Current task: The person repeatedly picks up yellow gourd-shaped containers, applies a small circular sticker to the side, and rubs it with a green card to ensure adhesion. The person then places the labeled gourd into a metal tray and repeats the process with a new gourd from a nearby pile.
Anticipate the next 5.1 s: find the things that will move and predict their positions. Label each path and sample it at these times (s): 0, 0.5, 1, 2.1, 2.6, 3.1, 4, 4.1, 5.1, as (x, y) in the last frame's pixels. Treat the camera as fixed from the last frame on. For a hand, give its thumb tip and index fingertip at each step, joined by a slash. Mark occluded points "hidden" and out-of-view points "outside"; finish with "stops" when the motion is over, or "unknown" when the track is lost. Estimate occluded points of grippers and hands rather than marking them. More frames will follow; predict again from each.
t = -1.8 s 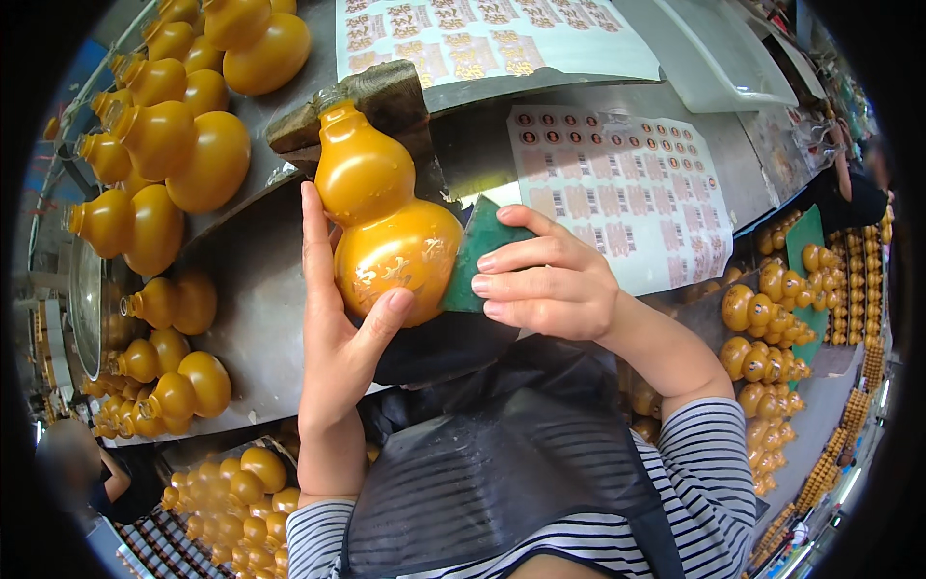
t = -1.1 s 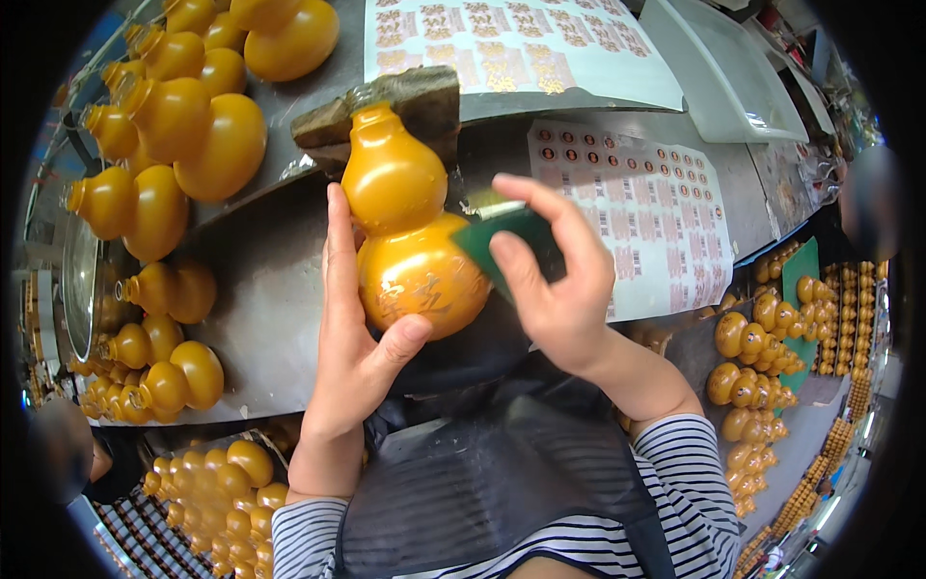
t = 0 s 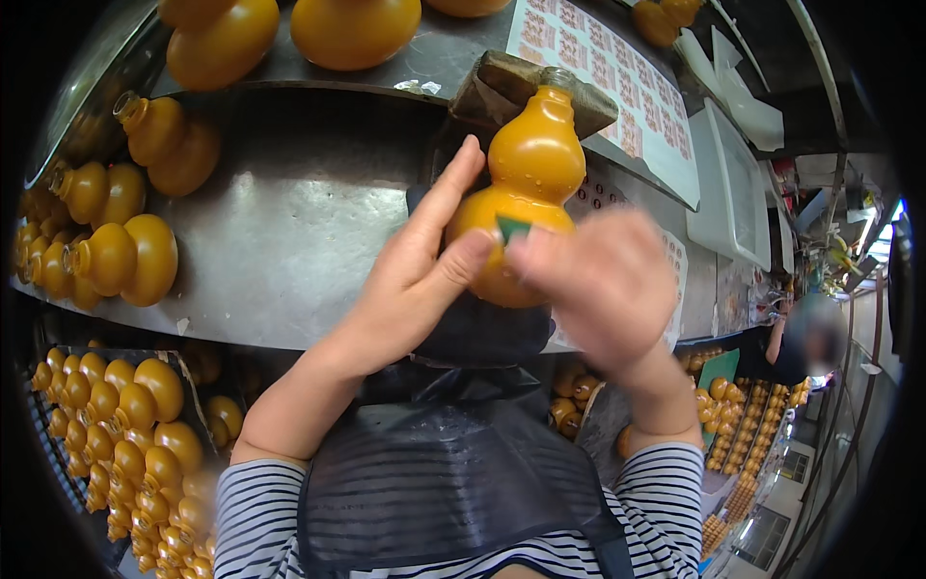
yellow gourd-shaped bottle: (524, 203) (530, 204) (524, 203) (451, 213) (530, 202) stops
green scraper card: (514, 232) (589, 264) (585, 262) (626, 235) (635, 267) (603, 257) (617, 242) (610, 243) (627, 239)
small round blue sticker: hidden hidden hidden hidden (570, 186) (550, 167) (550, 163) (544, 166) (539, 162)
left hand: (492, 237)/(471, 146) (525, 260)/(481, 144) (493, 198)/(479, 117) (392, 139)/(402, 120) (533, 171)/(501, 110) (544, 155)/(511, 109) (538, 142)/(509, 107) (533, 146)/(512, 105) (550, 166)/(508, 110)
right hand: (532, 270)/(521, 252) (597, 255)/(597, 250) (563, 266)/(587, 238) (617, 203)/(617, 197) (589, 189)/(593, 191) (558, 174)/(573, 180) (564, 157)/(581, 172) (559, 158)/(580, 173) (595, 132)/(585, 159)

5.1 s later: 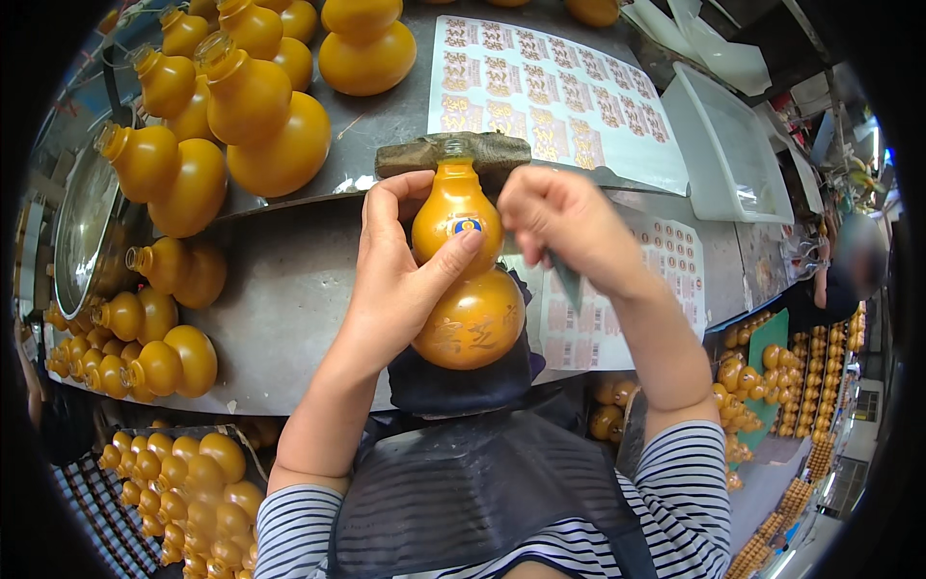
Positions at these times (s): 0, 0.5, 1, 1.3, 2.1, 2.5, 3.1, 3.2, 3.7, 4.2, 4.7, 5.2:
yellow gourd-shaped bottle: (464, 269) (467, 284) (467, 280) (463, 273) (465, 284) (461, 275) (447, 270) (449, 264) (501, 391) (666, 457) (683, 476) hidden
green scraper card: (567, 281) (469, 187) (468, 171) (504, 242) (468, 177) (511, 233) (416, 239) (417, 325) (604, 437) (681, 475) (678, 487) (696, 420)
small round blue sticker: (467, 227) (470, 233) (467, 229) (472, 230) (475, 233) (458, 231) (456, 234) (456, 235) (605, 382) (675, 460) hidden hidden
left hand: (473, 231)/(429, 183) (492, 247)/(426, 184) (485, 241)/(426, 178) (458, 215)/(430, 186) (480, 252)/(436, 188) (417, 215)/(430, 184) (360, 198)/(412, 182) (368, 192)/(416, 184) (363, 282)/(369, 234) (546, 367)/(545, 300) (580, 289)/(576, 272) (542, 332)/(553, 306)
right hand: (502, 186)/(511, 209) (455, 194)/(428, 152) (455, 177)/(444, 138) (518, 277)/(521, 274) (455, 190)/(457, 162) (481, 235)/(500, 212) (436, 275)/(414, 257) (431, 300)/(427, 282) (444, 314)/(488, 312) (709, 435)/(707, 438) (698, 479)/(692, 484) (711, 385)/(707, 381)

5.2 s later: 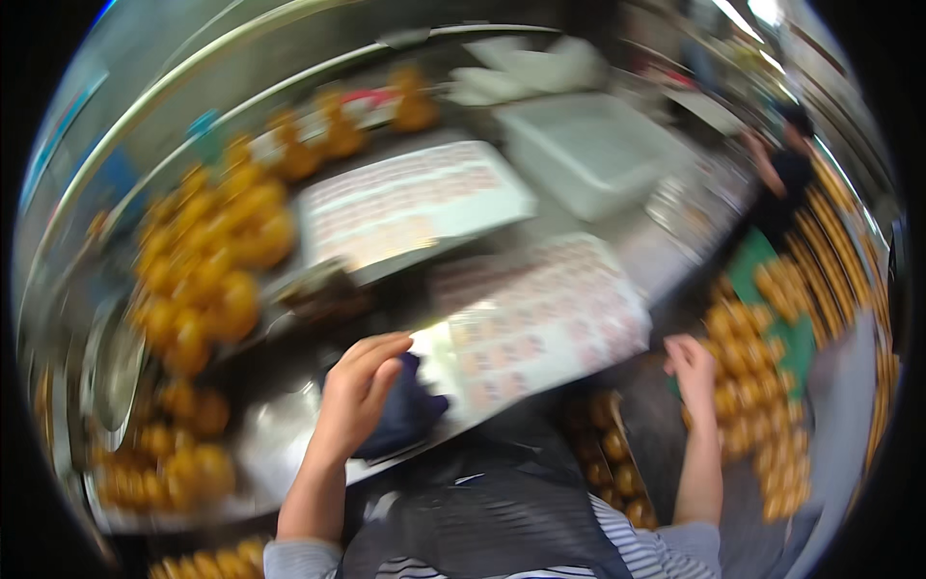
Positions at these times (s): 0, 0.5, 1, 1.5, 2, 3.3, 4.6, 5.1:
green scraper card: (676, 385) (621, 314) (608, 298) (595, 281) (604, 284) (606, 318) (598, 396) (547, 364)
yellow gourd-shaped bottle: (220, 300) (220, 295) (76, 329) (139, 366) (142, 370) (130, 390) (80, 351) (349, 357)
translucent barcode decal: hidden hidden hidden hidden hidden hidden (569, 362) (501, 338)
left hand: (398, 359)/(405, 342) (207, 272)/(194, 268) (38, 360)/(39, 348) (113, 381)/(117, 395) (119, 389)/(114, 406) (110, 410)/(110, 432) (52, 369)/(52, 349) (306, 284)/(299, 272)
right hand: (668, 345)/(665, 345) (602, 272)/(601, 273) (574, 242)/(571, 248) (560, 257)/(569, 260) (572, 249)/(573, 259) (573, 274)/(570, 285) (579, 360)/(581, 362) (508, 324)/(517, 338)

